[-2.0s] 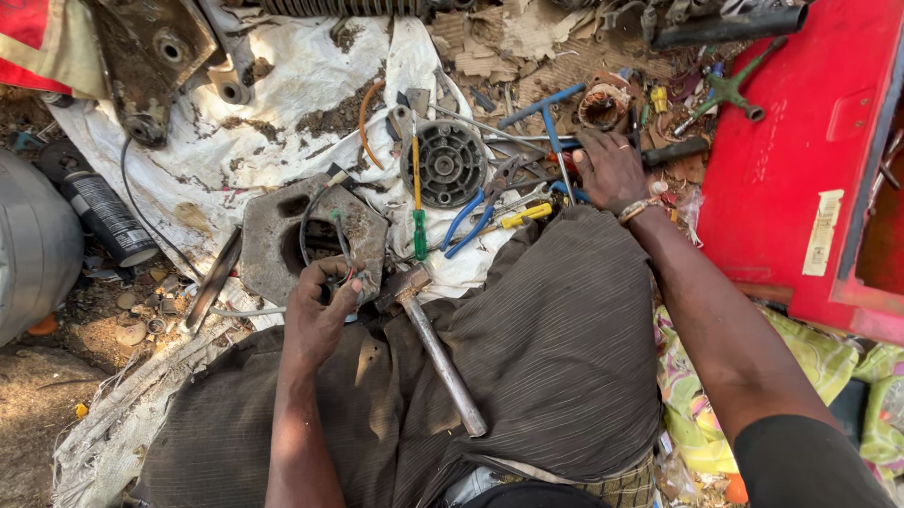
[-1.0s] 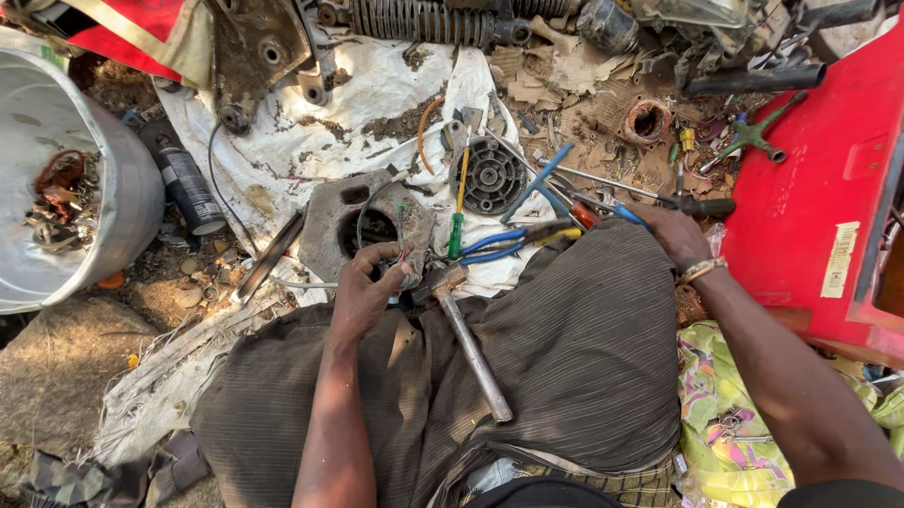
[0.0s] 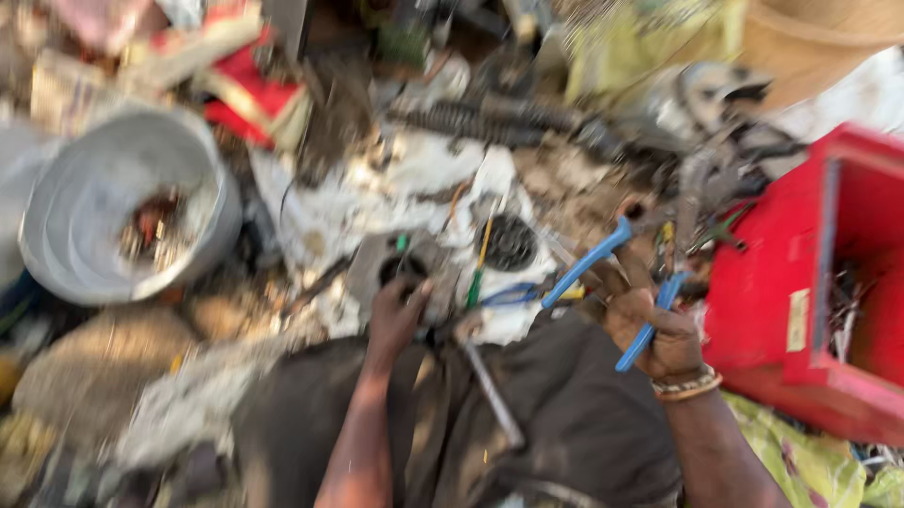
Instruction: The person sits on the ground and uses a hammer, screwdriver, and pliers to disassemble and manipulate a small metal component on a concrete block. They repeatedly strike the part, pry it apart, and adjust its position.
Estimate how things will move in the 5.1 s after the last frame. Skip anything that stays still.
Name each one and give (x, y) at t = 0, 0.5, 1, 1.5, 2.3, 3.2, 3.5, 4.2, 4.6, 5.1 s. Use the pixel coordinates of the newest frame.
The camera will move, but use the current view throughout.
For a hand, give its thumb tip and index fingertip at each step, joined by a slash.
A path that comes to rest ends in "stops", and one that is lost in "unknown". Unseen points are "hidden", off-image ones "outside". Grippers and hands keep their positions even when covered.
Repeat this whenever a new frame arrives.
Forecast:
blue-handled metal snips: (664, 261) (503, 338) (494, 348) (487, 349) (567, 274) (570, 260) (571, 262) (536, 258) (465, 305) (442, 301)
small metal component: (417, 296) (428, 318) (425, 323) (426, 322) (437, 309) (422, 286) (415, 288) (393, 303) (385, 316) (385, 316)
black cable with green connector: (403, 251) (425, 260) (427, 264) (421, 262) (426, 281) (423, 268) (403, 264) (372, 275) (378, 279) (387, 282)
left hand: (431, 284)/(425, 288) (439, 293)/(438, 302) (443, 296)/(441, 297) (435, 288)/(442, 295) (433, 284)/(421, 287) (426, 278)/(419, 277) (416, 263)/(417, 286) (389, 276)/(376, 286) (393, 279)/(381, 284) (401, 278)/(396, 295)
right hand: (641, 292)/(612, 233) (543, 395)/(537, 325) (518, 387)/(508, 327) (511, 376)/(492, 325) (562, 301)/(559, 282) (565, 288)/(565, 260) (564, 286)/(555, 271) (540, 310)/(554, 254) (528, 329)/(496, 270) (492, 305)/(456, 264)

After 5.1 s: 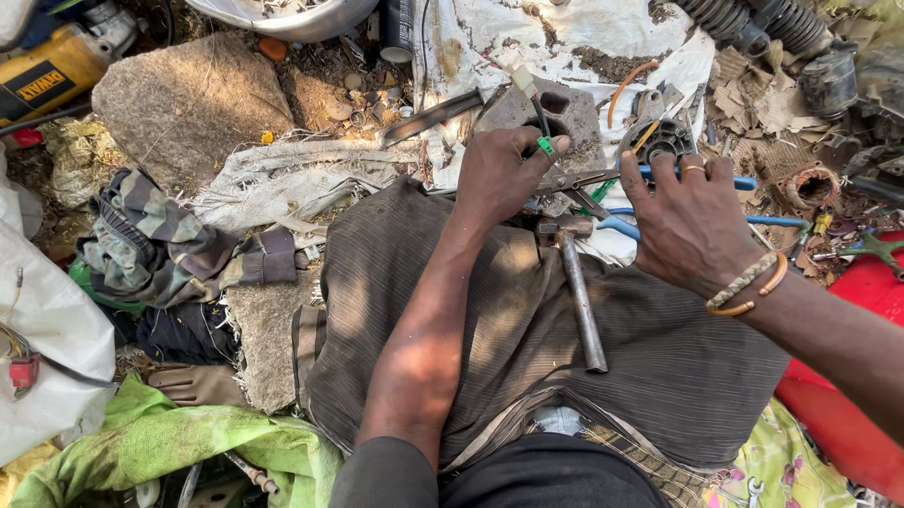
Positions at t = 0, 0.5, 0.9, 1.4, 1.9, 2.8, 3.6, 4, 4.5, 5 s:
metal-handled hammer: (579, 289) (579, 289) (579, 289) (579, 289) (579, 289) (579, 289) (590, 284) (615, 270) (598, 272) (595, 276)
blue-handled metal snips: (607, 195) (594, 188) (683, 195) (672, 198) (800, 165) (761, 211) (768, 233) stops
black cable with green connector: (544, 141) (457, 87) (448, 112) outside hidden hidden hidden hidden hidden hidden
left hand: (570, 144)/(541, 160) (480, 95)/(488, 111) (477, 110)/(496, 127) outside (283, 198)/(257, 152) (539, 225)/(526, 140) (529, 215)/(533, 149) stops
right hand: (649, 223)/(636, 155) (646, 223)/(628, 168) (646, 234)/(672, 197) (674, 183)/(671, 181) (786, 197)/(795, 193) (745, 224)/(755, 212) (569, 263)/(564, 260) (586, 276)/(617, 235) (578, 268)/(613, 226) (570, 268)/(602, 226)

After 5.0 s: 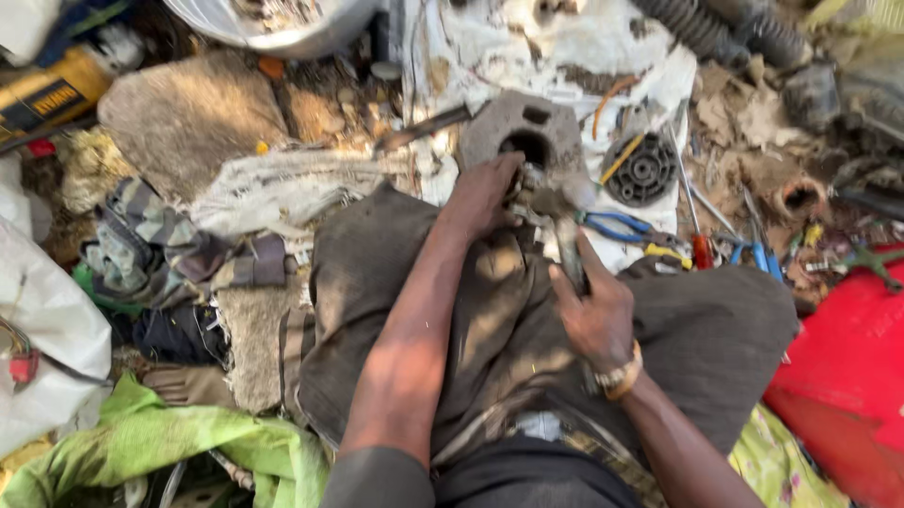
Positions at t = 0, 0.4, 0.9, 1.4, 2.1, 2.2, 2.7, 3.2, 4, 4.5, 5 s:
metal-handled hammer: (571, 268) (573, 271) (596, 260) (591, 255) (598, 281) (598, 281) (588, 272) (595, 273) (599, 272) (598, 277) (589, 273)
small metal component: (525, 190) (525, 195) (519, 182) (515, 183) (532, 167) (540, 166) (557, 155) (556, 158) (568, 169) stops
left hand: (514, 218)/(522, 152) (508, 215)/(524, 155) (509, 220)/(511, 149) (508, 213)/(504, 144) (518, 201)/(519, 132) (522, 203)/(522, 132) (554, 174)/(535, 110) (547, 196)/(534, 120) (553, 210)/(548, 131) (541, 214)/(542, 143) (545, 213)/(543, 136)
right hand: (554, 267)/(584, 226) (553, 271)/(582, 228) (572, 273)/(602, 234) (563, 268)/(598, 224) (571, 261)/(579, 240) (572, 261)/(577, 243) (563, 244)/(562, 234) (566, 241)/(561, 244) (569, 244)/(567, 242) (570, 246)/(566, 245) (562, 239)/(563, 250)

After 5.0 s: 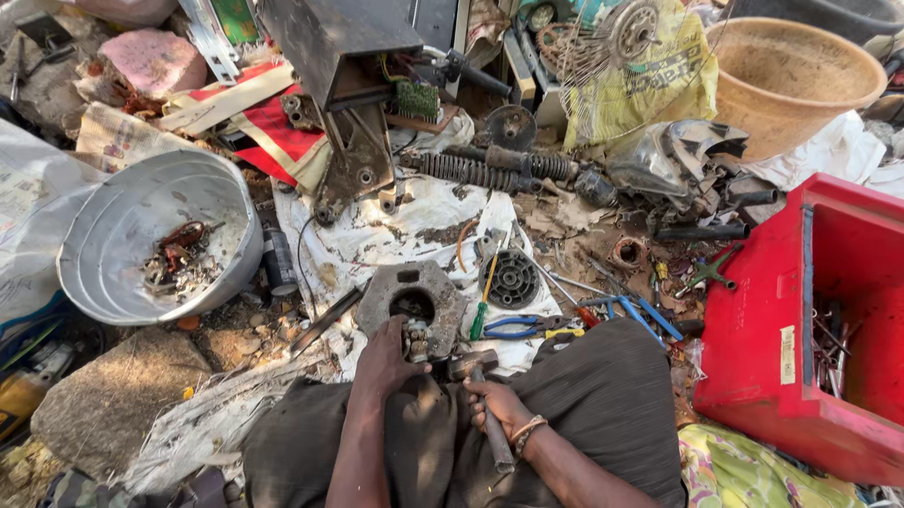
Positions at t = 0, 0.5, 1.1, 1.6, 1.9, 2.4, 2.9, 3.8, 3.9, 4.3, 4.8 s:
metal-handled hammer: (486, 406) (488, 420) (458, 409) (455, 399) (490, 422) (483, 434) stops
long red-handled screwdriver: (571, 299) (571, 299) (571, 299) (571, 299) (571, 299) (571, 299) (568, 312) (563, 344) (544, 330) (522, 372) (522, 406)
small metal component: (417, 340) (414, 339) (415, 352) (412, 349) (413, 355) (422, 357) (423, 338) (423, 339) (423, 337) (424, 362) (431, 362)
left hand: (430, 374)/(402, 316) (427, 369)/(402, 317) (429, 385)/(397, 330) (427, 382)/(390, 334) (429, 381)/(395, 333) (434, 386)/(414, 328) (434, 368)/(416, 314) (430, 360)/(413, 311) (432, 358)/(412, 310) (446, 378)/(413, 326) (453, 387)/(417, 330)
right hand: (468, 384)/(473, 393) (467, 388)/(466, 373) (440, 406)/(452, 364) (441, 406)/(449, 367) (485, 395)/(477, 397) (508, 366)/(502, 350) (563, 300)/(565, 289) (543, 311)/(544, 304) (538, 348)/(538, 325) (553, 415)/(551, 371) (567, 440)/(558, 411)

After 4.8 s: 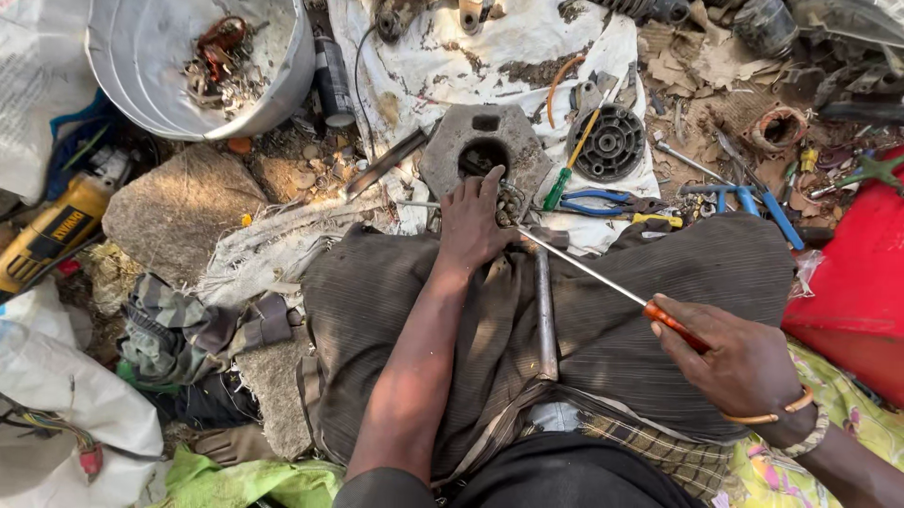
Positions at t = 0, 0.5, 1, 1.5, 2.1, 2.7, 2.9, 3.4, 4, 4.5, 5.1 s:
long red-handled screwdriver: (614, 286) (611, 283) (612, 271) (609, 276) (609, 254) (610, 251) (609, 258) (619, 239) (621, 269) (659, 204) (617, 138)
small metal component: (507, 206) (511, 205) (510, 207) (510, 205) (505, 183) (510, 191) (515, 191) (519, 194) (518, 206) (500, 192) (506, 153)
left hand: (526, 238)/(497, 166) (523, 240)/(501, 166) (520, 239)/(509, 167) (530, 230)/(511, 175) (509, 230)/(508, 170) (520, 180)/(509, 149) (528, 178)/(509, 173) (515, 174)/(513, 172) (510, 184)/(508, 181) (486, 159)/(487, 158) (481, 109)/(494, 127)
right hand: (657, 333)/(655, 299) (658, 331)/(656, 295) (661, 320)/(652, 290) (651, 298)/(652, 303) (669, 320)/(641, 274) (660, 279)/(646, 266) (653, 281)/(646, 276) (651, 256)/(649, 259) (668, 311)/(660, 279) (703, 254)/(707, 227) (556, 285)/(573, 284)

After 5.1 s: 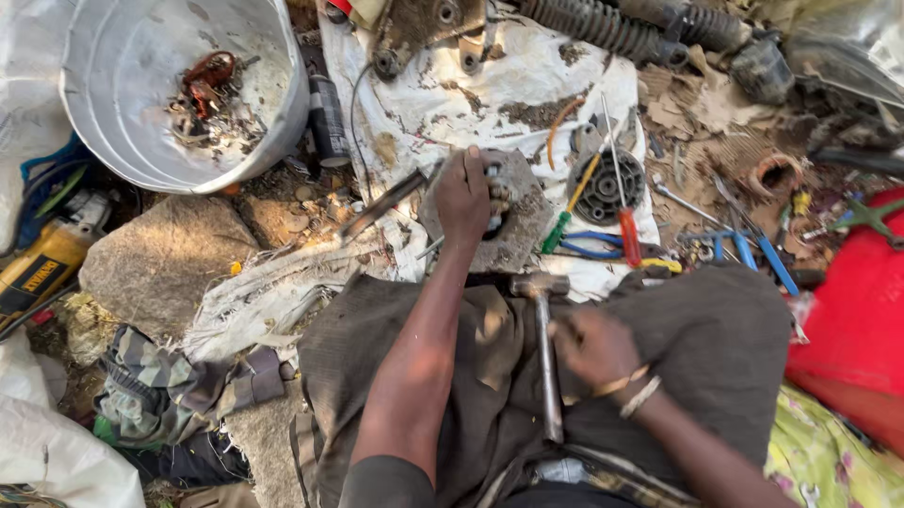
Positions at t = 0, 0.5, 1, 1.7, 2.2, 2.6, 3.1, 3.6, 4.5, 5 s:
metal-handled hammer: (545, 350) (555, 335) (544, 241) (521, 205) (543, 225) (543, 222) (526, 234) (538, 338) (541, 355) (541, 355)
small metal component: (497, 198) (488, 163) (490, 161) (489, 160) (500, 158) (497, 163) (500, 168) (494, 171) (515, 177) (523, 185)
left hand: (472, 155)/(484, 169) (469, 121)/(476, 139) (468, 119)/(478, 140) (471, 123)/(475, 150) (480, 123)/(482, 146) (476, 126)/(476, 151) (488, 141)/(485, 164) (514, 183)/(494, 151) (482, 155)/(485, 148) (510, 160)/(511, 153)
right hand: (550, 329)/(566, 324) (540, 318)/(547, 314) (537, 262)/(568, 218) (525, 223)/(544, 180) (536, 253)/(567, 210) (536, 233)/(563, 191) (523, 249)/(543, 211) (522, 317)/(529, 290) (523, 242)/(538, 214) (516, 214)/(516, 231)

